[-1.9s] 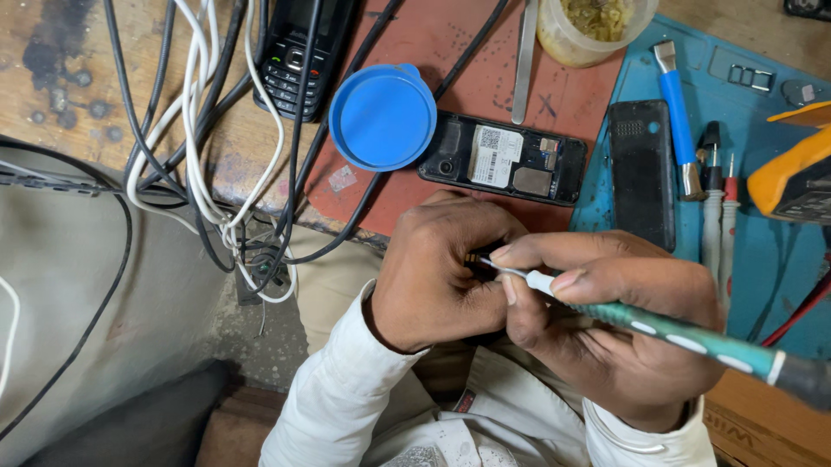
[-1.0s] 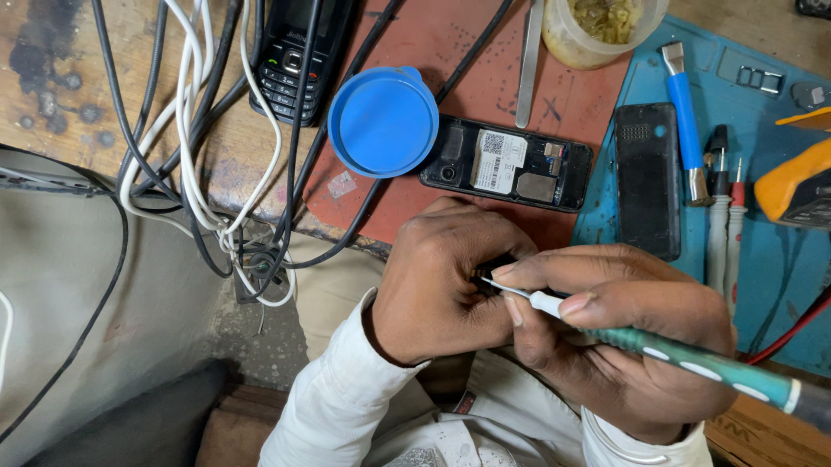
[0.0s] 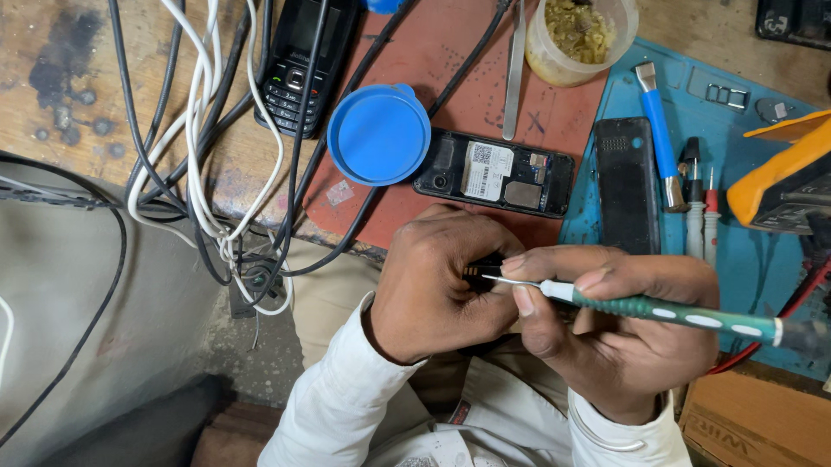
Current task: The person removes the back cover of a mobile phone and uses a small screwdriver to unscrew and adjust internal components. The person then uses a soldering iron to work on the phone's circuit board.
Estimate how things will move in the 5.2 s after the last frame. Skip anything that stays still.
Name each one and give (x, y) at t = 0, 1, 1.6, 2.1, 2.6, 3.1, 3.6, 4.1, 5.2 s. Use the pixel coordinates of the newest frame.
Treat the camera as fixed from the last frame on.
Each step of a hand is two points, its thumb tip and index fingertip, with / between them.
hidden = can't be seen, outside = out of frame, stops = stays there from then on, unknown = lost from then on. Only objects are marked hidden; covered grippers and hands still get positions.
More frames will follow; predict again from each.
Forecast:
green precision screwdriver: (643, 307) (630, 318) (626, 318) (625, 317) (615, 314) (623, 314) (624, 318) (633, 301) (625, 316)
right hand: (534, 290)/(596, 258) (517, 288)/(591, 264) (516, 287)/(585, 267) (517, 287)/(576, 261) (514, 285)/(579, 267) (512, 292)/(574, 270) (508, 296)/(581, 280) (522, 280)/(590, 260) (515, 282)/(577, 268)

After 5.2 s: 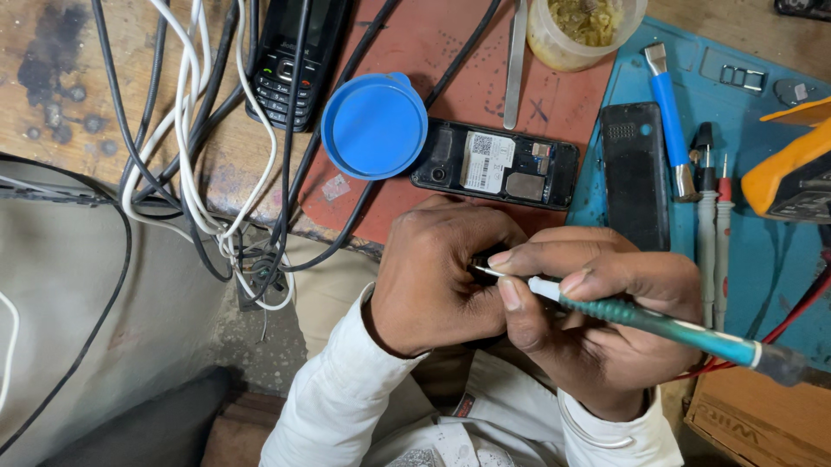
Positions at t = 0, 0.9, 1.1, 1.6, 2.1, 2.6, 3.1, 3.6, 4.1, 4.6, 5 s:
green precision screwdriver: (630, 314) (640, 297) (644, 305) (641, 316) (594, 363) (611, 352) (619, 338) (656, 319) (651, 307) (647, 297) (621, 319)
black phone battery: (486, 263) (496, 259) (500, 251) (502, 250) (513, 258) (511, 259) (506, 261) (510, 263) (500, 269) (492, 262) (484, 267)
left hand: (526, 288)/(512, 255) (520, 272)/(512, 254) (526, 260)/(522, 253) (531, 257)/(517, 253) (539, 271)/(524, 252) (543, 276)/(524, 249) (547, 291)/(523, 250) (537, 284)/(522, 250) (534, 287)/(518, 255) (533, 282)/(516, 253) (531, 293)/(511, 260)
right hand: (515, 278)/(579, 263) (563, 261)/(612, 259) (595, 250)/(633, 262) (595, 276)/(619, 275) (530, 320)/(568, 316) (540, 309)/(581, 302) (533, 295)/(581, 280) (536, 289)/(612, 266) (538, 285)/(600, 255) (532, 290)/(593, 263) (523, 293)/(585, 271)

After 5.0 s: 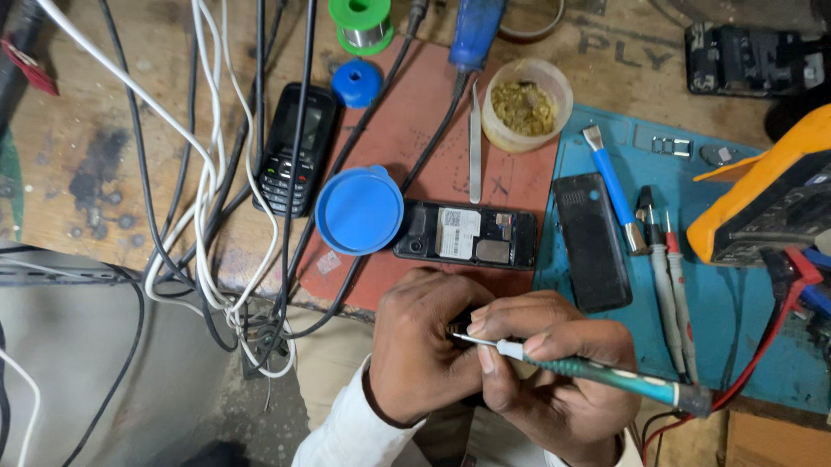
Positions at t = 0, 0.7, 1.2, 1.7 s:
green precision screwdriver: (574, 368) (573, 364) (616, 347) (610, 339)
black phone battery: (461, 326) (458, 325) (445, 304) (383, 263)
left hand: (504, 348)/(485, 318) (498, 343)/(484, 312) (461, 312)/(454, 288) (391, 277)/(380, 251)
right hand: (491, 349)/(538, 327) (488, 347)/(538, 325) (534, 311)/(593, 313) (539, 313)/(592, 315)

